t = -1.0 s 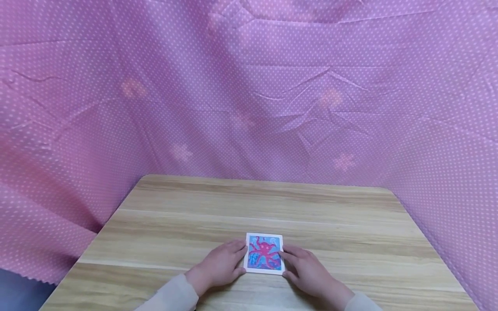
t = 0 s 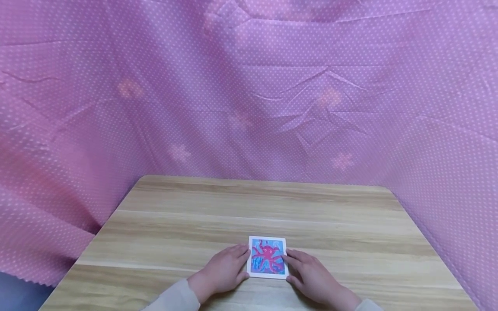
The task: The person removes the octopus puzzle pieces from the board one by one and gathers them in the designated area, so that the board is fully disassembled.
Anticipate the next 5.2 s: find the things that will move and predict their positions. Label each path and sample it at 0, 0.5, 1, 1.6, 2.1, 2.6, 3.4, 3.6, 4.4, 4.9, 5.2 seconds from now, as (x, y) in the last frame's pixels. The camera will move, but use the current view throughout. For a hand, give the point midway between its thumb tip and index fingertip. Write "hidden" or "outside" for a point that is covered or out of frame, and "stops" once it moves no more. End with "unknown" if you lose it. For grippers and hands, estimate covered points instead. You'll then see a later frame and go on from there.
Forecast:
light blue corner puzzle piece: (257, 244) (257, 243) (257, 243) (257, 243) (257, 243) (257, 243) (257, 246) (257, 246) (259, 244) (277, 237) (286, 235)
right hand: (281, 266) (281, 266) (275, 254) (253, 241) (250, 241) (251, 242) (250, 246) (250, 245) (254, 241) (272, 234) (284, 232)

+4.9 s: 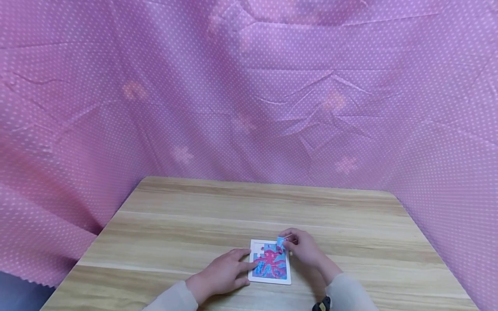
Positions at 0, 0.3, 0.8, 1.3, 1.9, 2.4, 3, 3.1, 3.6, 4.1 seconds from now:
light blue corner puzzle piece: (282, 244) (291, 241) (297, 243) (296, 244) hidden hidden (299, 246) stops
right hand: (277, 240) (289, 238) (295, 239) (295, 238) (276, 236) (266, 247) (260, 253) (261, 253) (263, 249) (267, 247)

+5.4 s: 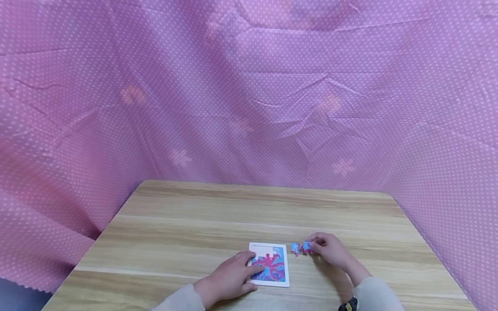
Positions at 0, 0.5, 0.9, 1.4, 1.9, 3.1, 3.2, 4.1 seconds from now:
right hand: (304, 243) (309, 243) (310, 243) (301, 238) (279, 247) (272, 258) (272, 256) (281, 247)

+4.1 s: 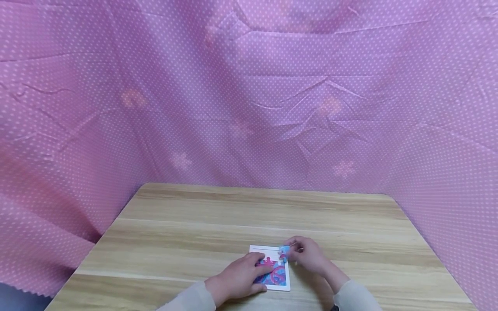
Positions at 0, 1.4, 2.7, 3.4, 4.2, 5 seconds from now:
blue corner puzzle piece with tentacle: (284, 253) (329, 254) hidden (330, 254) stops
right hand: (282, 250) (327, 251) (302, 247) (273, 250) (256, 261) (258, 261)

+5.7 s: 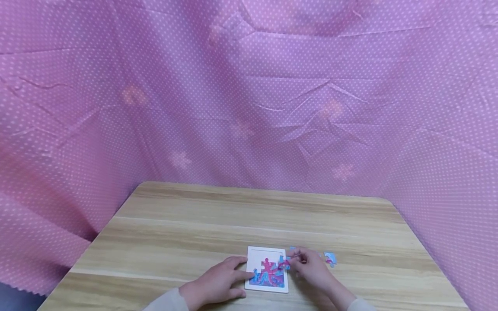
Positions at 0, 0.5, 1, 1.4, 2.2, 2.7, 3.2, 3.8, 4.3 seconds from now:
blue edge puzzle piece with pink stripe: (284, 263) (295, 267) stops
pink octopus body puzzle piece: (267, 267) (267, 267) (267, 267) (267, 267) (267, 267) (267, 263) (274, 262) (306, 261) (313, 264)
right hand: (283, 259) (295, 263) (297, 262) (285, 258) (267, 259) (265, 260) (272, 255) (304, 256) (312, 261)

